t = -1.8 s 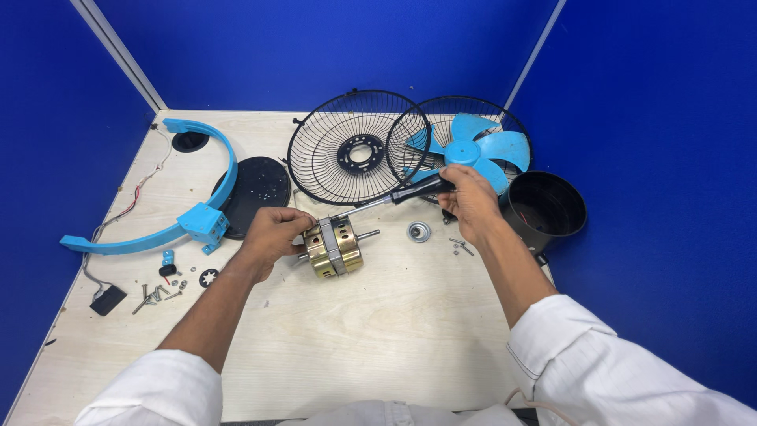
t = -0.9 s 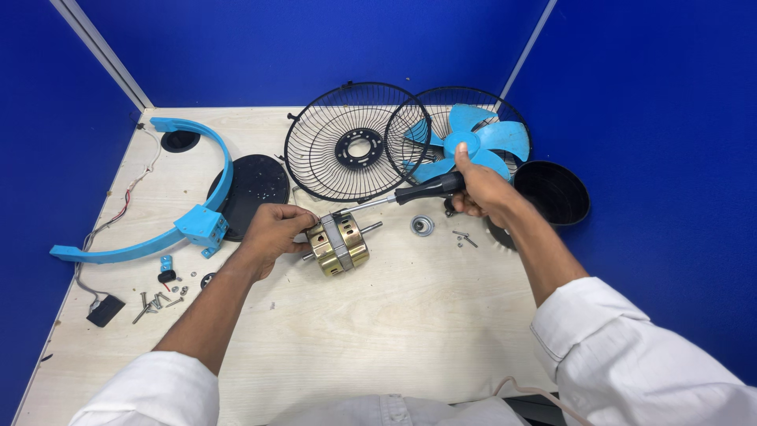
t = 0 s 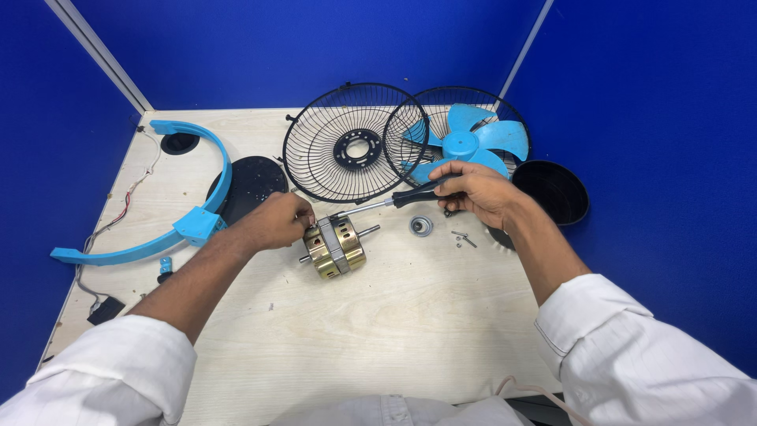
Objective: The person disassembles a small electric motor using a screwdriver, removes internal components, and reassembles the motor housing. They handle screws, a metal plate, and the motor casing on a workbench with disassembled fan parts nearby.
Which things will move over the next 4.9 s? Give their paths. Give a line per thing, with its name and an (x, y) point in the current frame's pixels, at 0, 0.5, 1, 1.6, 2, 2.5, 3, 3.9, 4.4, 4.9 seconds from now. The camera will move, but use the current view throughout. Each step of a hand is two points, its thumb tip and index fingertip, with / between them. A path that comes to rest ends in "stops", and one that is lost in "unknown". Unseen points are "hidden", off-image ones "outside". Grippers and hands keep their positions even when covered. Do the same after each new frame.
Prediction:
right hand: (435, 182)/(429, 181) (438, 168)/(437, 194) (453, 155)/(438, 184) (452, 151)/(439, 168) (436, 150)/(437, 181) (460, 175)/(450, 194) (457, 176)/(447, 186) (453, 173)/(448, 205) (446, 172)/(441, 191) (451, 174)/(437, 188)

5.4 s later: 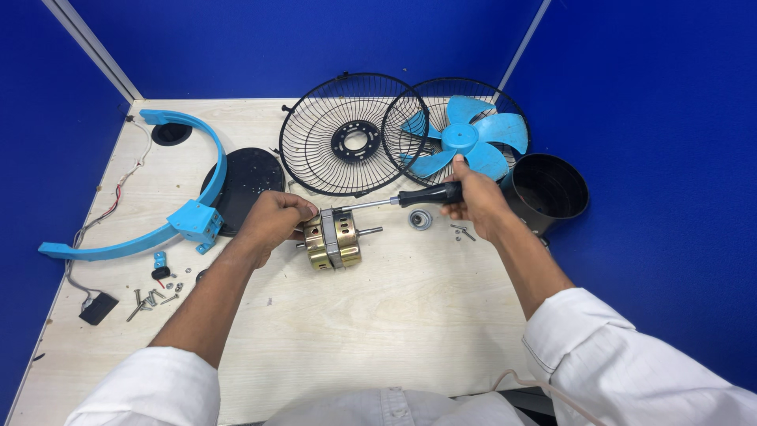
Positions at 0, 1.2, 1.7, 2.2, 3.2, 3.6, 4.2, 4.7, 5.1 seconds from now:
right hand: (454, 162)/(444, 187) (447, 176)/(439, 183) (447, 170)/(437, 184) (458, 158)/(445, 189) (454, 158)/(444, 174) (447, 176)/(443, 169) (451, 173)/(440, 176) (456, 148)/(444, 167) (456, 165)/(448, 163)

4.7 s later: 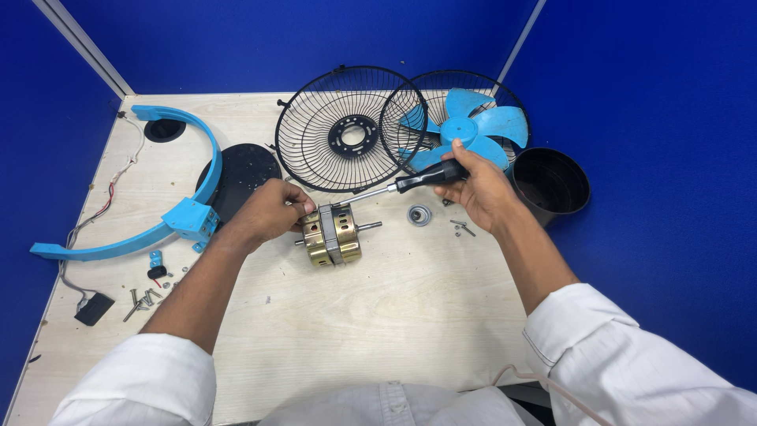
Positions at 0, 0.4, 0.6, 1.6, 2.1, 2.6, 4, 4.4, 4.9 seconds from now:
black-handled screwdriver: (403, 185) (404, 189) (404, 188) (403, 187) (404, 187) (403, 185) (409, 194) stops
left hand: (312, 206)/(313, 212) (311, 207)/(311, 211) (310, 206)/(311, 212) (310, 206)/(310, 213) (310, 207)/(310, 212) (310, 207)/(310, 212) (299, 212)/(302, 206) (304, 215)/(310, 213) (319, 189)/(319, 193)
right hand: (456, 144)/(442, 163) (456, 161)/(447, 159) (450, 152)/(440, 175) (449, 153)/(443, 166) (453, 152)/(444, 163) (450, 144)/(444, 160) (451, 168)/(446, 172) stops

